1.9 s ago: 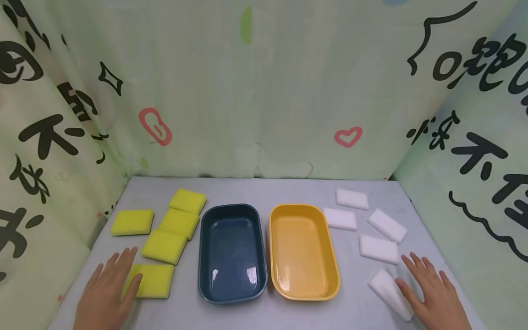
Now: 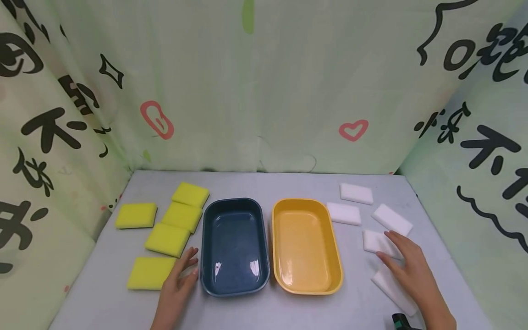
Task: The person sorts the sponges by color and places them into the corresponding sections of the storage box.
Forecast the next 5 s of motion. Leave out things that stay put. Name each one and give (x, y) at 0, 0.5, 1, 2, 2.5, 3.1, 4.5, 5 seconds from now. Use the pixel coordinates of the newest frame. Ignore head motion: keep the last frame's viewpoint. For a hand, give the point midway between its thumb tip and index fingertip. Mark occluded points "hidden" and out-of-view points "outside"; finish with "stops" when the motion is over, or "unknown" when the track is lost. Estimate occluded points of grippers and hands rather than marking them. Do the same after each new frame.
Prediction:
white sponge: (380, 243) (380, 243) (381, 241) (380, 242) (374, 240) (361, 239) (329, 246) (320, 246)
right hand: (385, 241) (384, 242) (384, 243) (384, 243) (378, 241) (364, 242) (333, 248) (323, 248)

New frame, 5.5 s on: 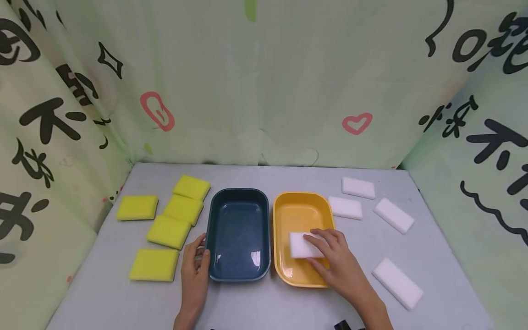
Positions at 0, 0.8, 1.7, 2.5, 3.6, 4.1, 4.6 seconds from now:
dark blue tray: (238, 235) (240, 235) (240, 231) (239, 217) stops
white sponge: (309, 245) (297, 255) (299, 256) (298, 255) (304, 253) stops
left hand: (216, 239) (218, 239) (218, 235) (218, 222) (219, 241) (252, 257) (267, 257)
right hand: (312, 247) (301, 253) (302, 254) (303, 255) (344, 245) (367, 250) (381, 257)

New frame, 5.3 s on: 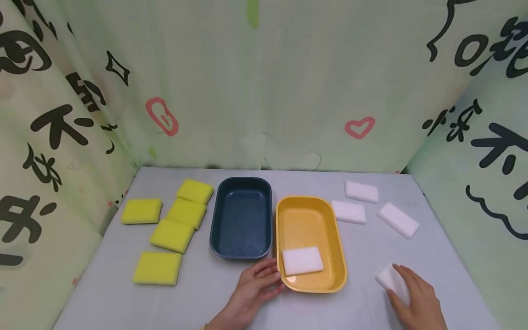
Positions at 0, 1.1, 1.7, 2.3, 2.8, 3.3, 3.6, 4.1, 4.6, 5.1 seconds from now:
yellow tray: (311, 244) (315, 236) stops
white sponge: (398, 285) (362, 243) (343, 228) (325, 220) (313, 219) (311, 224) (309, 226) (304, 225) stops
left hand: (286, 264) (290, 250) stops
right hand: (395, 276) (362, 244) (343, 230) (325, 223) (314, 222) (312, 228) (310, 228) (303, 227) stops

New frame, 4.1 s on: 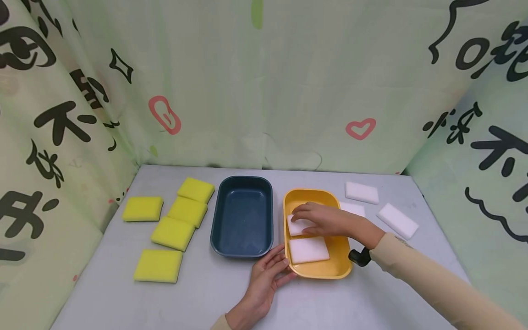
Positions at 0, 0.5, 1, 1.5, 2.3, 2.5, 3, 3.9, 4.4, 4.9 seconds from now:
white sponge: (351, 210) (351, 210) (351, 210) (351, 210) (351, 210) (351, 210) (351, 212) (354, 211) (355, 201) (350, 197)
right hand: (303, 227) (302, 229) (303, 226) (316, 211) (349, 199) (351, 202) (351, 209) (355, 210) (361, 202) (357, 198)

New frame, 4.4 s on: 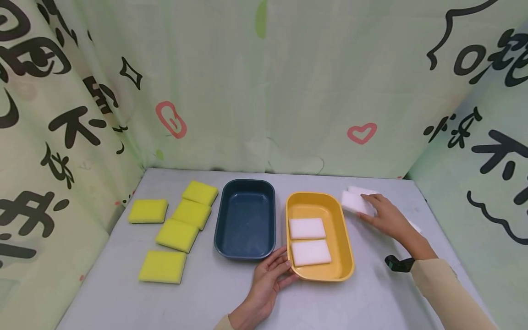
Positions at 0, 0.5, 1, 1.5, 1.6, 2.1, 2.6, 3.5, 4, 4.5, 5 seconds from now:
white sponge: (356, 204) (352, 199) (338, 202) (325, 208) (323, 210) (314, 217) (311, 221) (309, 226) stops
right hand: (363, 205) (359, 201) (347, 204) (333, 209) (331, 210) (323, 217) (319, 220) (317, 224) (321, 224) (331, 217) (346, 207)

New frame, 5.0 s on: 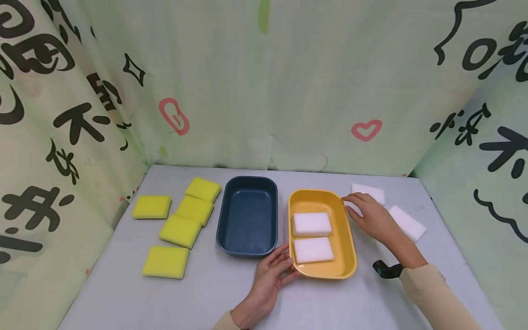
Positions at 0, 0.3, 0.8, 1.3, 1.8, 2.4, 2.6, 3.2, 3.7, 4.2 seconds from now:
white sponge: (368, 192) (368, 192) (368, 192) (366, 194) (365, 194) (365, 194) (363, 194) (354, 192) (356, 197) (344, 209)
right hand: (349, 205) (357, 198) (364, 191) (369, 193) (369, 195) (370, 195) (367, 195) (360, 195) (362, 202) (352, 215)

